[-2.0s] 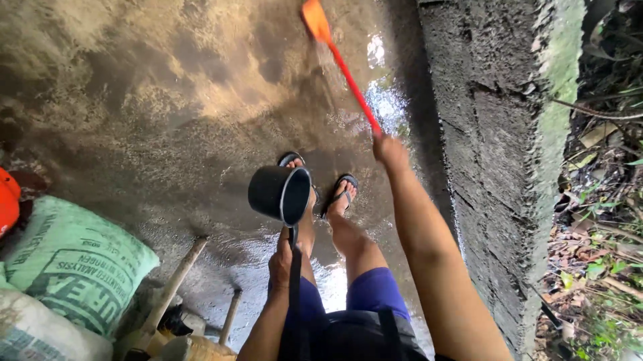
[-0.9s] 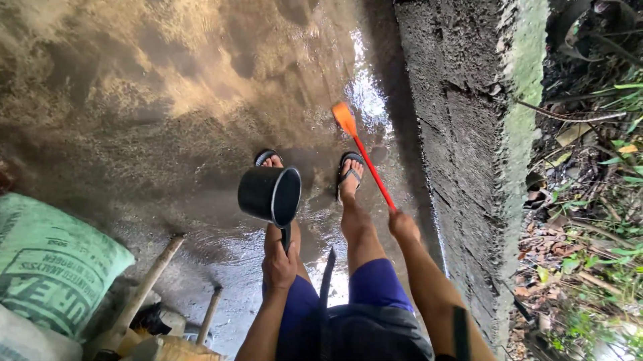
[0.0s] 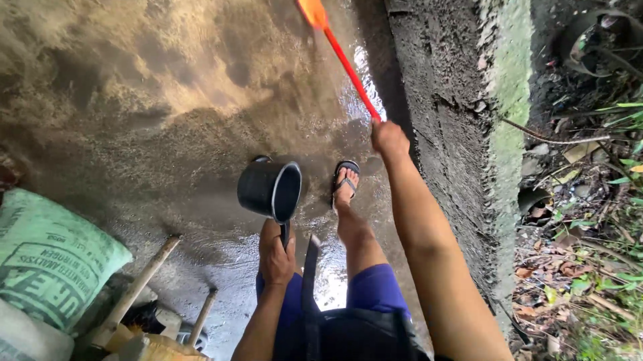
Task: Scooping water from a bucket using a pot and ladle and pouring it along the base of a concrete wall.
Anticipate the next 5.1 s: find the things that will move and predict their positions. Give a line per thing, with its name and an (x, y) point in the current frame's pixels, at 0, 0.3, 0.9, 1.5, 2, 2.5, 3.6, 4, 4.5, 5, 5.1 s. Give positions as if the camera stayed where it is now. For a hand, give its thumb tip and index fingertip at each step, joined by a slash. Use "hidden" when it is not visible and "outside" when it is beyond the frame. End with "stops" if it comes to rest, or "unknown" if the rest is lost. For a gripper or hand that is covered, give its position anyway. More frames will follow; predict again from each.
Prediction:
black plastic water dipper: (270, 191) (272, 190) (279, 212) (307, 186) (306, 185) (301, 184) (305, 203) (310, 206) (326, 218) (316, 238) (316, 240)
long-handled red and orange scrub brush: (344, 62) (387, 162) (389, 145) (390, 92) (393, 72) (388, 62) (409, 166) (400, 106) (400, 139) (416, 213) (408, 216)
left hand: (292, 241)/(283, 240) (294, 239)/(285, 239) (309, 259)/(297, 255) (318, 238)/(310, 234) (318, 238)/(311, 234) (315, 235)/(307, 226) (312, 253)/(308, 246) (327, 257)/(318, 247) (348, 263)/(339, 259) (344, 281)/(332, 270) (342, 284)/(331, 274)
right hand: (377, 132)/(381, 134) (409, 214)/(415, 218) (410, 199)/(416, 203) (409, 155)/(414, 168) (411, 138)/(414, 151) (404, 126)/(410, 138) (416, 220)/(418, 212) (418, 169)/(423, 179) (415, 191)/(419, 200) (432, 255)/(434, 261) (428, 263)/(429, 267)

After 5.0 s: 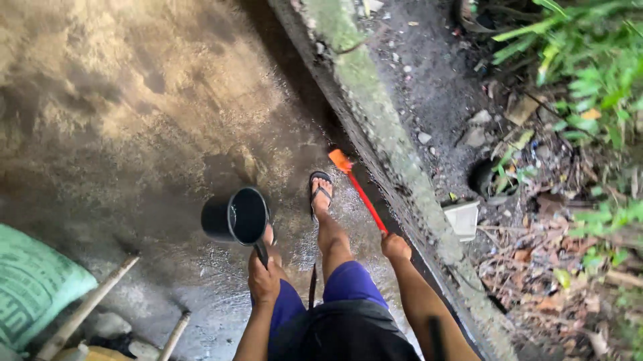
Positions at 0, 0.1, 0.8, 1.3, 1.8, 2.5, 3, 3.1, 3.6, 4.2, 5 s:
black plastic water dipper: (237, 217) (238, 218) (227, 224) (297, 278) (352, 348) outside outside outside outside outside outside
long-handled red and orange scrub brush: (361, 192) (350, 195) (314, 252) (331, 318) outside outside outside outside outside outside outside
left hand: (272, 256)/(259, 247) (271, 260)/(260, 251) (220, 278)/(213, 271) (270, 309)/(261, 308) (329, 358)/(325, 358) outside outside outside outside outside outside
right hand: (382, 230)/(389, 238) (377, 237)/(383, 244) (306, 310)/(307, 312) outside outside outside outside outside outside outside outside

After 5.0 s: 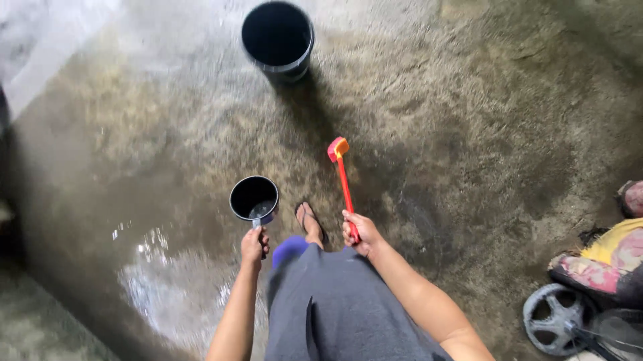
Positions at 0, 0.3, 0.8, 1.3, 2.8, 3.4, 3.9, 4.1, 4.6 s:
black plastic water dipper: (254, 200) (245, 118) (263, 78) (264, 49) (277, 50) (279, 27) (306, 66) (320, 99) (353, 210)
long-handled red and orange scrub brush: (345, 186) (347, 133) (348, 49) (332, 26) (340, 52) (345, 55) (359, 118) (357, 168) (322, 285)
left hand: (259, 225)/(264, 230) (254, 155)/(258, 155) (269, 105)/(272, 110) (264, 66)/(261, 70) (271, 53)/(260, 68) (262, 32)/(250, 45) (285, 57)/(275, 56) (302, 86)/(295, 82) (339, 187)/(329, 175)
right hand: (347, 211)/(347, 219) (345, 160)/(341, 168) (340, 76)/(340, 84) (319, 64)/(323, 67) (330, 85)/(332, 90) (322, 90)/(319, 98) (316, 125)/(309, 130) (314, 161)/(306, 161) (292, 257)/(285, 253)

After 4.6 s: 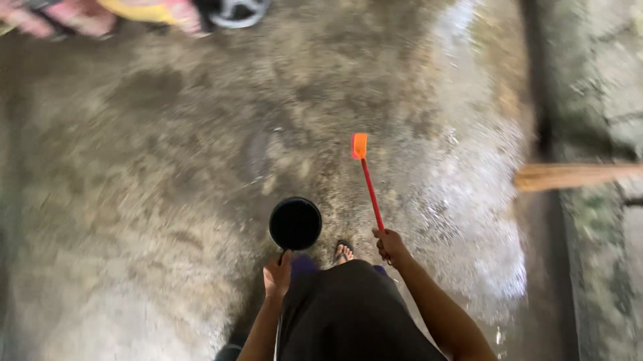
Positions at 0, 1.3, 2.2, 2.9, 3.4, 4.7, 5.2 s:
black plastic water dipper: (295, 224) outside outside outside outside outside outside
long-handled red and orange scrub brush: (371, 188) (459, 39) outside outside outside outside outside
left hand: (289, 252)/(287, 267) outside outside outside outside outside outside
right hand: (373, 230)/(375, 236) (453, 66)/(453, 80) (466, 1)/(469, 17) outside outside outside outside

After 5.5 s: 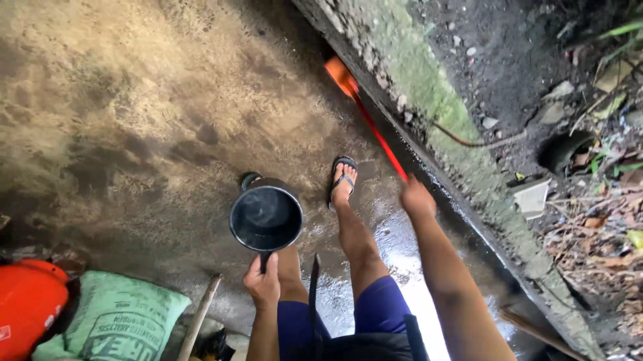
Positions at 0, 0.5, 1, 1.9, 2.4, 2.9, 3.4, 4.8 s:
black plastic water dipper: (265, 216) (276, 193) (262, 183) (240, 198) (238, 210) (261, 219) (265, 207) (243, 249)
long-handled red and orange scrub brush: (369, 119) (325, 64) (325, 62) (304, 110) (309, 77) (319, 100) (349, 152) (284, 127)
left hand: (272, 253)/(267, 245) (283, 233)/(278, 226) (268, 226)/(263, 220) (245, 236)/(240, 229) (239, 248)/(235, 245) (267, 256)/(262, 249) (269, 244)/(263, 239) (254, 284)/(247, 281)
right hand: (403, 179)/(411, 177) (368, 133)/(377, 138) (361, 127)/(371, 134) (352, 179)/(359, 180) (346, 142)/(352, 141) (355, 163)/(364, 160) (376, 201)/(385, 202) (327, 182)/(336, 183)

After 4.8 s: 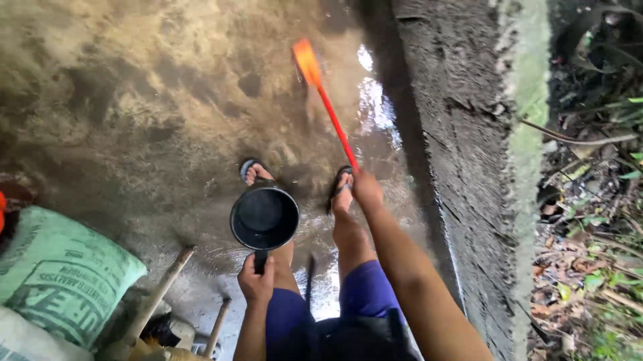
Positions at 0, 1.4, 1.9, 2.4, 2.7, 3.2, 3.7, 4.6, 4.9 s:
black plastic water dipper: (264, 216) (262, 221) (243, 247) (236, 233) (224, 225) (211, 215) (208, 229) (210, 265) (194, 253)
long-handled red and orange scrub brush: (328, 105) (299, 115) (317, 160) (326, 193) (257, 90) (284, 157) (293, 199) (233, 119) (272, 177)
left hand: (269, 256)/(260, 252) (264, 259)/(255, 255) (252, 282)/(243, 280) (238, 270)/(227, 265) (230, 262)/(221, 259) (216, 255)/(203, 252) (210, 271)/(200, 269) (215, 300)/(203, 300) (201, 288)/(188, 283)
right hand: (355, 171)/(361, 175) (332, 187)/(336, 190) (341, 216)/(344, 211) (345, 239)/(351, 241) (293, 157)/(302, 164) (305, 223)/(309, 218) (313, 248)/(318, 249) (268, 185)/(272, 175) (299, 239)/(303, 221)

